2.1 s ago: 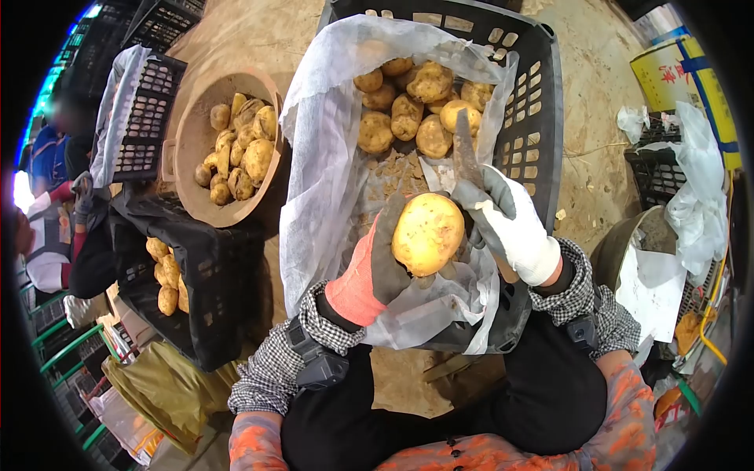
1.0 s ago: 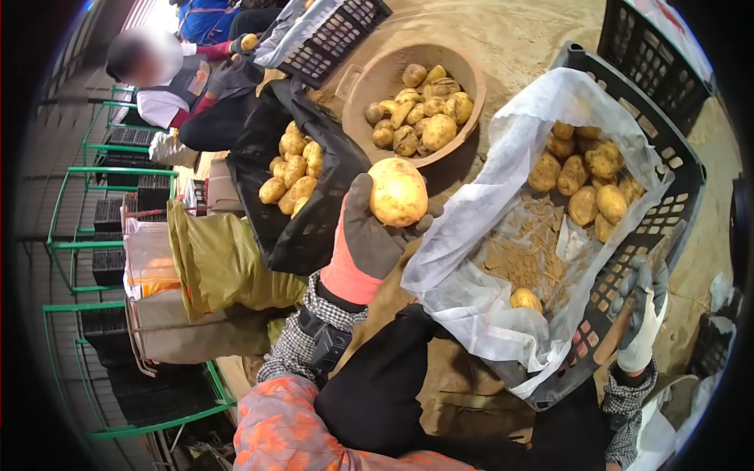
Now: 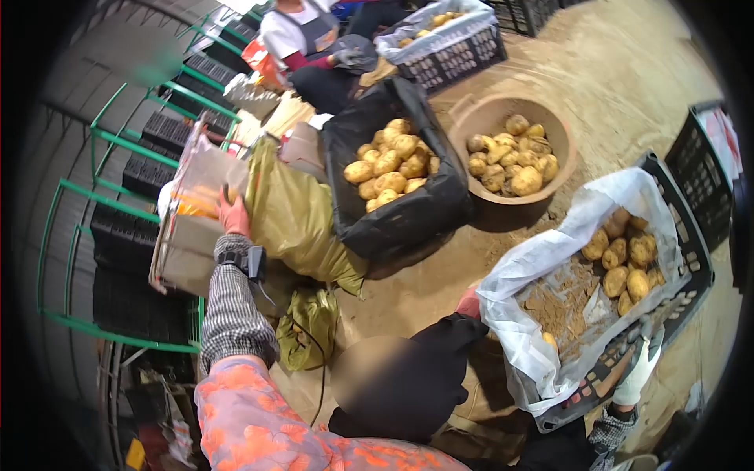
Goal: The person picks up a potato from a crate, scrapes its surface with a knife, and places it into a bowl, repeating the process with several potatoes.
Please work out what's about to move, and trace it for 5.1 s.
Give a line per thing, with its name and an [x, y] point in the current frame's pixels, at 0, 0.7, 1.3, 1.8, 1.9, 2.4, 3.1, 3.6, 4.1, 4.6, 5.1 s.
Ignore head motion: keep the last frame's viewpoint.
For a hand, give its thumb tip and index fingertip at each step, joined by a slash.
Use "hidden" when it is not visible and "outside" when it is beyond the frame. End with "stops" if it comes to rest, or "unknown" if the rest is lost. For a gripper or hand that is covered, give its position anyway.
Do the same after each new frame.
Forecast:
knife with wooden handle: [621, 366] [636, 347] [636, 344] [636, 340] [637, 340] [638, 339] [620, 340] [602, 336] [617, 334] [596, 335] [615, 337]
flat oval yellow potato: [548, 343] [548, 343] [548, 343] [548, 343] [545, 358] [552, 355] [590, 314] [588, 308] [590, 309] [591, 315] [591, 322]
left hand: [240, 200]/[230, 187] [273, 226]/[266, 214] [267, 171]/[255, 154] [546, 353]/[559, 347] [541, 358]/[557, 351] [549, 360]/[558, 342] [586, 318]/[605, 302] [587, 321]/[602, 293] [602, 284]/[611, 298] [606, 297]/[607, 292] [594, 332]/[612, 303]
right hand: [643, 337]/[647, 319] [642, 336]/[642, 322] [640, 339]/[643, 321] [633, 344]/[638, 324] [633, 344]/[641, 323] [636, 339]/[645, 318] [621, 345]/[611, 333] [600, 346]/[588, 334] [624, 332]/[605, 334] [595, 347]/[595, 329] [617, 334]/[604, 333]

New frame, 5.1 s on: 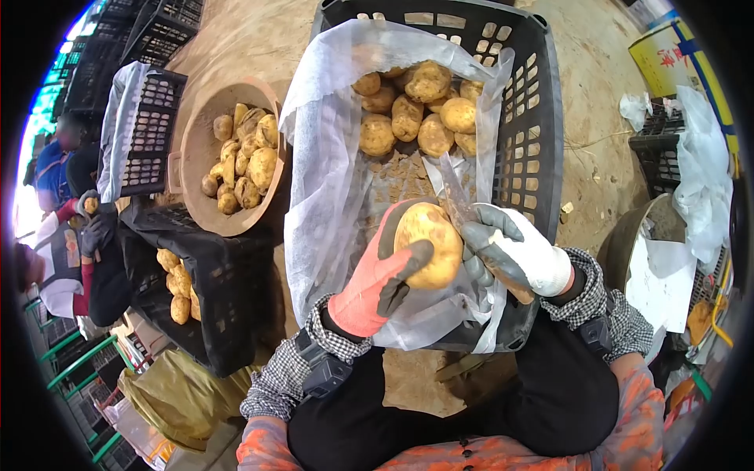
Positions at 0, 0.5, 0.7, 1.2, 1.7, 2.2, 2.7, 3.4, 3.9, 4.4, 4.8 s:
knife with wooden handle: [474, 233] [458, 248] [464, 244] [461, 243] [540, 206] [545, 195] [546, 186] [468, 248] [449, 243] [465, 219] [466, 222]
flat oval yellow potato: [428, 245] [409, 255] [410, 268] [419, 263] [173, 304] hidden hidden hidden hidden hidden hidden
large muddy yellow potato: [428, 81] [428, 81] [428, 81] [428, 81] [428, 81] [428, 81] [440, 91] [429, 208] [396, 205] stops
left hand: [437, 264]/[426, 206] [420, 266]/[418, 212] [389, 235]/[423, 218] [379, 228]/[416, 214] [189, 290]/[192, 266] [429, 120]/[410, 90] [437, 97]/[430, 87] [400, 218]/[427, 193] [394, 232]/[401, 201] [409, 242]/[403, 205] [385, 229]/[404, 201]
right hand: [470, 236]/[455, 240] [462, 259]/[450, 255] [467, 244]/[447, 244] [457, 248]/[456, 266] [540, 176]/[518, 191] [557, 168]/[520, 175] [559, 185]/[515, 197] [481, 263]/[462, 242] [452, 261]/[441, 238] [452, 240]/[442, 231] [465, 241]/[445, 220]

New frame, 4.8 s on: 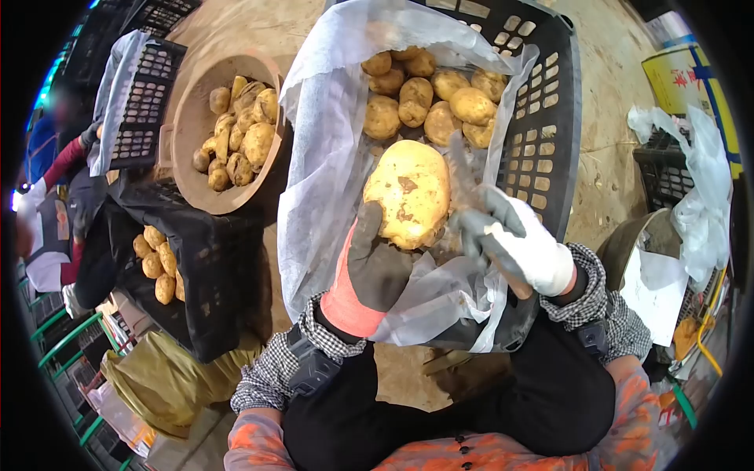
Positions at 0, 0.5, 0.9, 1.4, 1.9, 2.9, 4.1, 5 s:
knife with wooden handle: [478, 217] [464, 238] [494, 205] [465, 231] [454, 252] [464, 239] [473, 221] [470, 219]
large muddy yellow potato: [408, 194] [416, 206] [429, 203] [417, 225] [424, 232] [427, 220] [420, 220] [420, 220]
left hand: [394, 218]/[414, 189] [379, 207]/[421, 190] [413, 245]/[423, 192] [420, 236]/[430, 200] [420, 235]/[409, 181] [434, 267]/[401, 183] [388, 215]/[428, 203] [402, 225]/[423, 195]
right hand: [477, 237]/[455, 213] [465, 254]/[454, 221] [492, 213]/[476, 205] [463, 242]/[463, 253] [449, 267]/[449, 247] [461, 246]/[450, 239] [467, 227]/[470, 243] [467, 233]/[467, 233]

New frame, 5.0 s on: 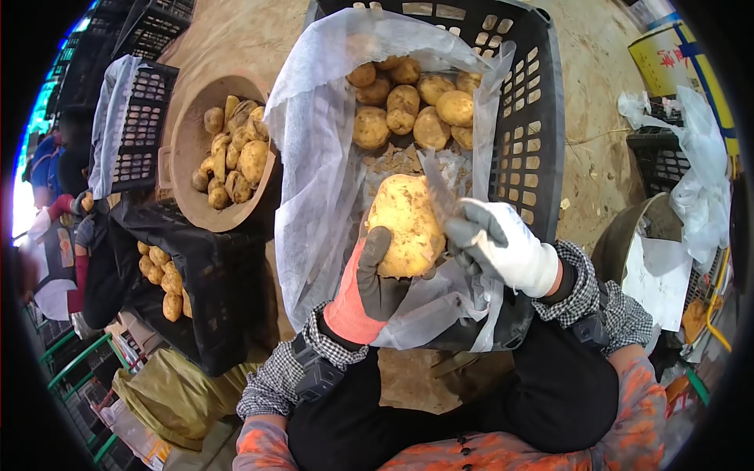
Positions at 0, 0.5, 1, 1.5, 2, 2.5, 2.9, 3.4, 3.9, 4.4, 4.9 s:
knife with wooden handle: [457, 221] [470, 225] [468, 226] [455, 230] [456, 228] [454, 224] [445, 247] [446, 248] [445, 251] [492, 234] [525, 178]
large muddy yellow potato: [406, 226] [417, 238] [412, 233] [403, 228] [410, 235] [409, 237] [400, 226] [400, 230] [401, 230] [347, 240] hidden
left hand: [388, 232]/[409, 202] [379, 226]/[415, 205] [386, 231]/[424, 207] [400, 246]/[418, 208] [365, 220]/[420, 210] [364, 219]/[421, 211] [364, 218]/[414, 206] [347, 219]/[411, 208] [348, 219]/[410, 205] [295, 254]/[335, 211] [147, 279]/[163, 237]
right hand: [454, 235]/[456, 235] [466, 218]/[450, 226] [465, 213]/[459, 242] [451, 232]/[450, 243] [463, 248]/[451, 213] [458, 238]/[449, 235] [448, 264]/[436, 238] [449, 261]/[436, 235] [449, 269]/[438, 254] [486, 223]/[469, 213] [530, 165]/[500, 166]

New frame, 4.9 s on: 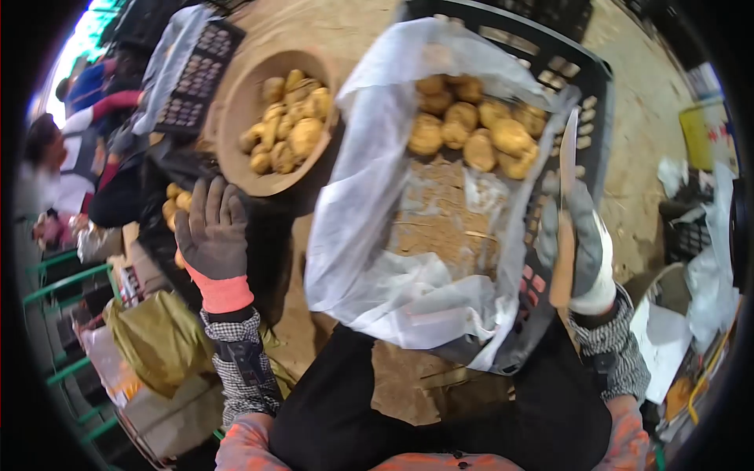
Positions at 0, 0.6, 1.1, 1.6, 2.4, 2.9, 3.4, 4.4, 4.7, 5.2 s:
knife with wooden handle: [567, 210] [575, 201] [570, 204] [506, 239] [502, 236] [485, 257] [522, 222] [515, 232] [544, 220] [539, 229]
long yellow potato: [458, 124] [463, 120] [505, 187] [467, 223] [468, 221] [470, 228] [467, 227] [469, 245] [465, 253] [240, 298]
left hand: [178, 214]/[207, 179] [470, 138]/[454, 106] [510, 178]/[509, 157] [470, 262]/[461, 179] [478, 265]/[458, 177] [471, 271]/[462, 188] [460, 225]/[473, 188] [454, 211]/[474, 189] [441, 215]/[479, 195] [201, 311]/[223, 271]
right hand: [573, 199]/[546, 195] [580, 202]/[557, 194] [576, 203]/[550, 199] [510, 254]/[504, 265] [503, 269]/[493, 248] [493, 272]/[485, 250] [523, 235]/[506, 225] [527, 240]/[503, 229] [539, 225]/[530, 226] [539, 213]/[528, 209]

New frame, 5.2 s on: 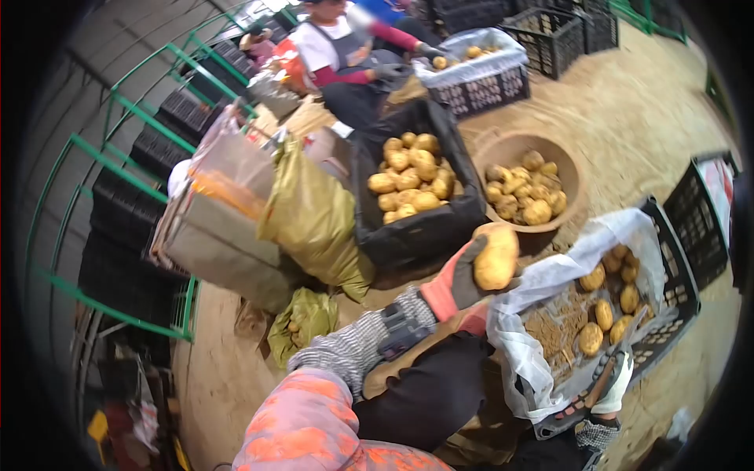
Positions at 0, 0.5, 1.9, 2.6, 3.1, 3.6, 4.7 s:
knife with wooden handle: [610, 365] [608, 360] [635, 356] [617, 341] [593, 352] [601, 348] [600, 350]
long yellow potato: [496, 256] [195, 140] hidden hidden hidden hidden hidden
smooth oval yellow potato: [603, 314] [603, 314] [618, 312] [600, 328] [596, 333] [606, 323] [603, 326]
left hand: [480, 237]/[503, 235] [201, 146]/[205, 138] [624, 292]/[625, 303] [592, 343]/[609, 317] [590, 337]/[605, 322] [604, 336]/[613, 309] [593, 347]/[608, 315]
right hand: [618, 355]/[614, 351] [617, 347]/[607, 352] [642, 356]/[627, 358] [614, 344]/[604, 347] [589, 360]/[589, 350] [598, 354]/[604, 344] [597, 358]/[591, 355]

